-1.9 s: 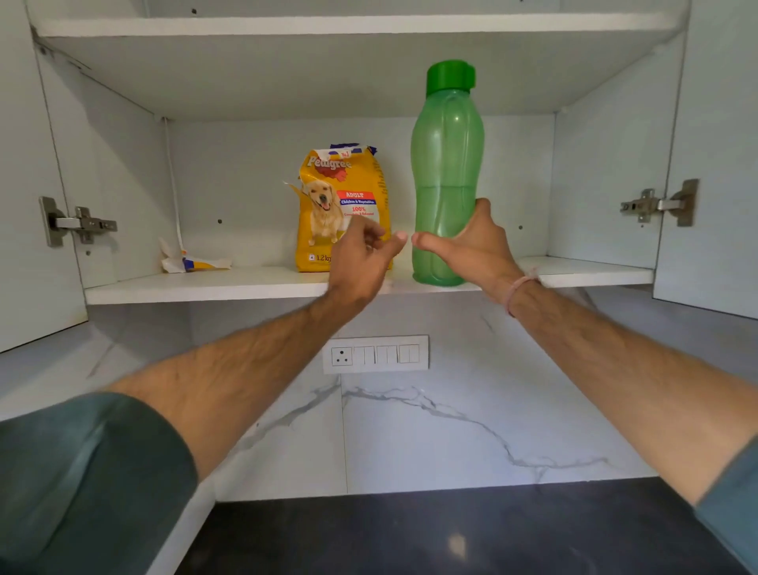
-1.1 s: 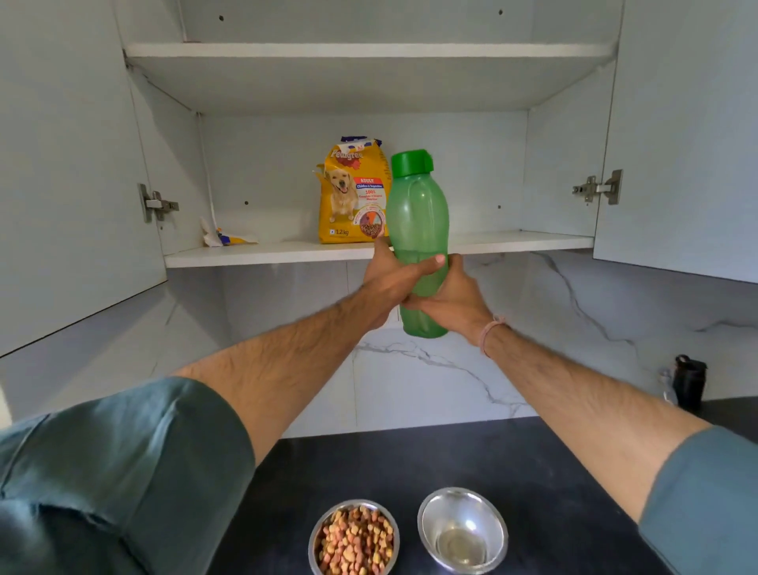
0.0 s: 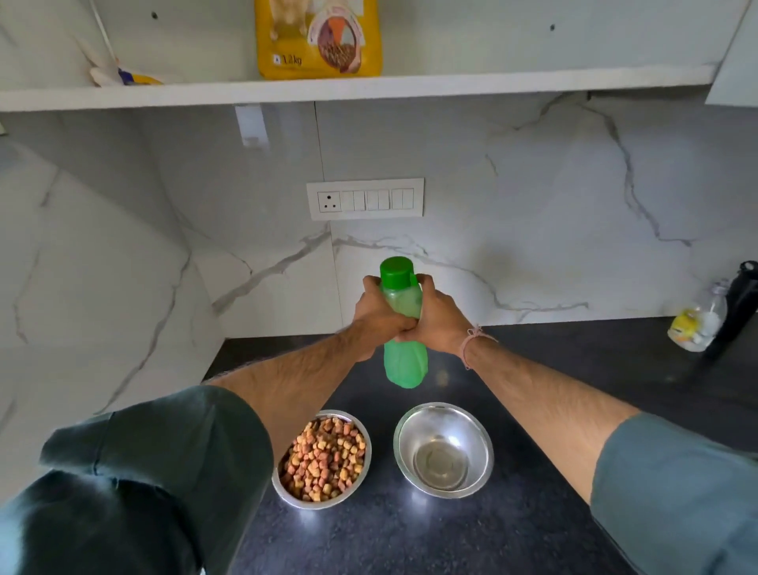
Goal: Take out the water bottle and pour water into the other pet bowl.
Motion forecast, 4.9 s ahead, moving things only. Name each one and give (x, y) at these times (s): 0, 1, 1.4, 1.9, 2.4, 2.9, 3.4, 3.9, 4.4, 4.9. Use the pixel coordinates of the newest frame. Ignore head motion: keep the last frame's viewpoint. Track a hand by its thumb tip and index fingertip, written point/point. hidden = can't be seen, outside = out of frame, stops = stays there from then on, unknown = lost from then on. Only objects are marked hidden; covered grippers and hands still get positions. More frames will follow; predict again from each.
green plastic water bottle: (404, 327) (408, 349) (407, 350) (406, 351) (406, 350) (407, 350) (408, 348) (439, 343) (468, 348) (476, 355)
green bottle cap: (398, 272) (415, 304) (414, 305) (415, 304) (416, 300) (414, 299) (398, 279) (392, 354) (406, 384) (405, 384)
left hand: (415, 324)/(387, 288) (419, 309)/(424, 293) (417, 282)/(404, 285) (405, 313)/(423, 293) (423, 310)/(412, 288) (431, 302)/(401, 289) (410, 271)/(389, 279) (402, 360)/(380, 349) (414, 398)/(395, 370) (489, 356)/(462, 349)
right hand: (391, 337)/(412, 285) (390, 341)/(409, 319) (385, 338)/(410, 319) (385, 339)/(410, 319) (383, 339)/(402, 317) (384, 339)/(409, 315) (384, 342)/(411, 317) (422, 337)/(446, 316) (453, 352)/(475, 322) (459, 373)/(486, 346)

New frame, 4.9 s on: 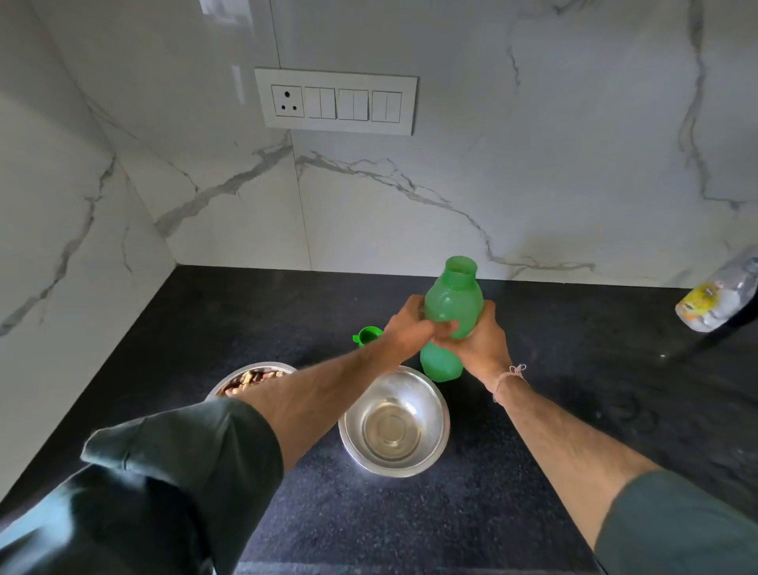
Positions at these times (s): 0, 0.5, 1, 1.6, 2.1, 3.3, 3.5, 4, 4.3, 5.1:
green plastic water bottle: (450, 320) (486, 405) (486, 502) (491, 534) (488, 538) (494, 546) stops
left hand: (464, 326)/(436, 311) (487, 379)/(461, 376) (460, 450)/(447, 447) (448, 472)/(433, 456) (438, 473)/(429, 465) (435, 474)/(430, 474) (437, 473)/(430, 474) (434, 469)/(428, 469) stops
right hand: (427, 339)/(465, 310) (448, 417)/(500, 355) (439, 512)/(484, 435) (445, 548)/(480, 458) (439, 553)/(471, 463) (441, 574)/(469, 474) stops

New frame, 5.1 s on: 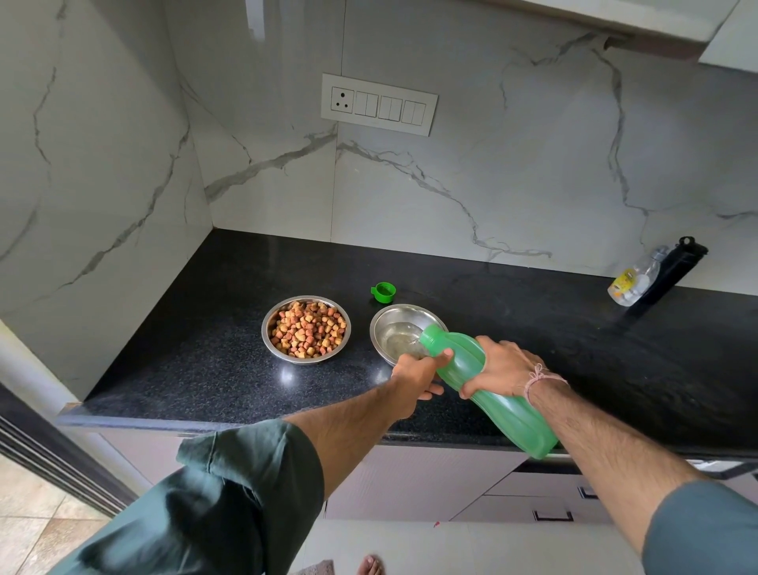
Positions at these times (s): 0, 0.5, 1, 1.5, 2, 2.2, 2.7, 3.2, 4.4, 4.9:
green plastic water bottle: (488, 390) (485, 389) (483, 389) (481, 387) (484, 385) (483, 384) (483, 380) (484, 377) stops
left hand: (448, 349)/(440, 363) (444, 348)/(436, 362) (443, 347)/(436, 362) (440, 346)/(435, 362) (440, 343)/(436, 359) (439, 342)/(436, 359) (438, 340)/(437, 357) (437, 337)/(435, 354) (438, 332)/(436, 352) (447, 328)/(434, 342)
right hand: (457, 398)/(471, 352) (453, 398)/(467, 351) (451, 397)/(466, 352) (449, 393)/(465, 349) (450, 390)/(468, 352) (449, 390)/(466, 352) (449, 386)/(466, 351) (450, 383)/(466, 347) stops

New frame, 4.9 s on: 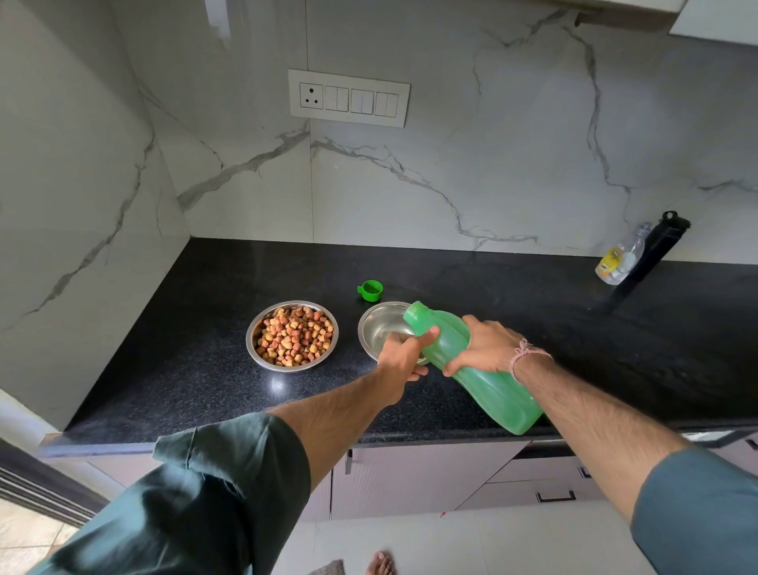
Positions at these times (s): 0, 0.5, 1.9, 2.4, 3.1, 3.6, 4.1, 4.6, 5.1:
green plastic water bottle: (474, 366) (475, 307) (411, 246) (405, 242) (394, 244) stops
green bottle cap: (371, 290) (371, 290) (374, 284) (383, 199) (404, 202) stops
left hand: (435, 325)/(423, 338) (443, 301)/(428, 297) (379, 295)/(367, 280) (381, 220)/(380, 196) (393, 216)/(406, 202) (405, 213)/(411, 198) (392, 211)/(407, 208) (404, 220)/(404, 204) (403, 222)/(402, 206)
right hand: (441, 376)/(457, 333) (456, 330)/(482, 288) (394, 266)/(429, 232) (382, 242)/(397, 226) (371, 240)/(382, 226) stops

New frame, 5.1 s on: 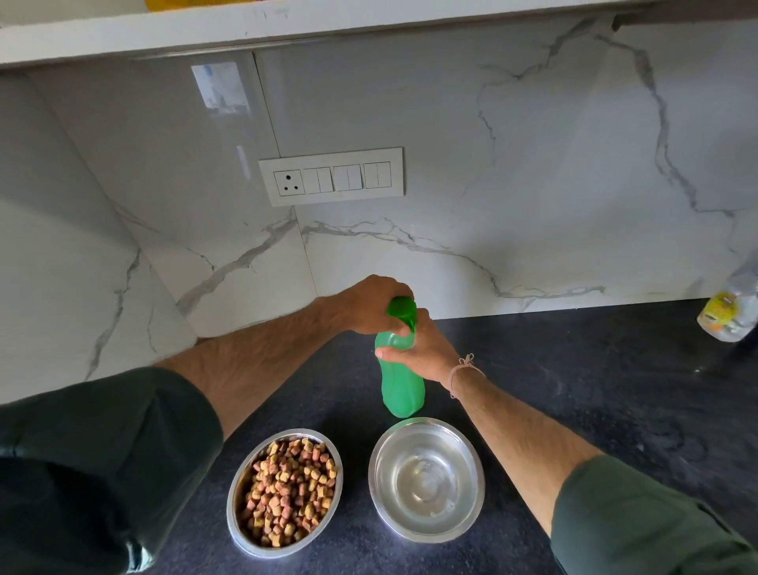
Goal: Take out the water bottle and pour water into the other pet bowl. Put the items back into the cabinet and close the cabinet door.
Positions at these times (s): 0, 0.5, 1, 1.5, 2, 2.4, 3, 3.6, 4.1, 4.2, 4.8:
green plastic water bottle: (399, 365) (394, 350) (372, 332) outside outside outside outside stops
green bottle cap: (402, 311) (380, 289) (349, 240) hidden hidden outside outside outside stops
left hand: (410, 327)/(409, 301) (391, 301)/(390, 267) (379, 299)/(346, 241) (368, 169)/(304, 68) outside outside outside outside (624, 126)/(574, 85) outside unknown
right hand: (375, 352)/(393, 325) (372, 371)/(403, 317) (362, 359)/(401, 311) (261, 5)/outside outside outside outside outside outside unknown

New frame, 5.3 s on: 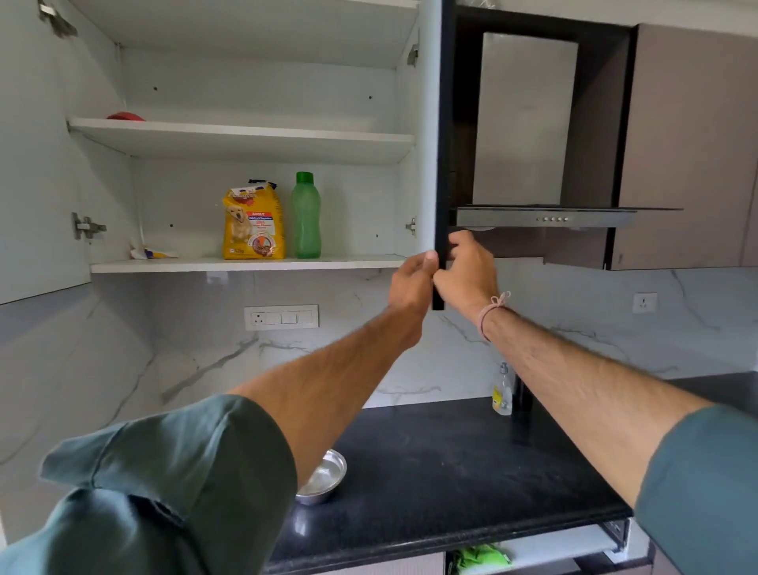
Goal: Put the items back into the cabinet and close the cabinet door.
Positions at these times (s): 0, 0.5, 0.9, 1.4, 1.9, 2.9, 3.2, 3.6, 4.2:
cabinet door with instruction sheet: (436, 136) (354, 157) (326, 178) (319, 194) (317, 198) (305, 180) stops
cabinet door labeled WS 19: (36, 148) (36, 148) (36, 148) (36, 148) (36, 148) (36, 148) outside outside (143, 188)
left hand: (428, 258)/(438, 260) (312, 262)/(305, 255) (270, 259)/(265, 255) (265, 255)/(260, 257) (266, 254)/(263, 255) (28, 320)/(7, 341) outside (87, 325)/(92, 303) (206, 318)/(219, 275)
right hand: (435, 273)/(445, 246) (349, 291)/(333, 246) (319, 288)/(298, 248) (303, 280)/(291, 246) (301, 279)/(291, 246) (128, 320)/(129, 287) (32, 304)/(41, 276) (87, 278)/(97, 226) (233, 270)/(245, 233)

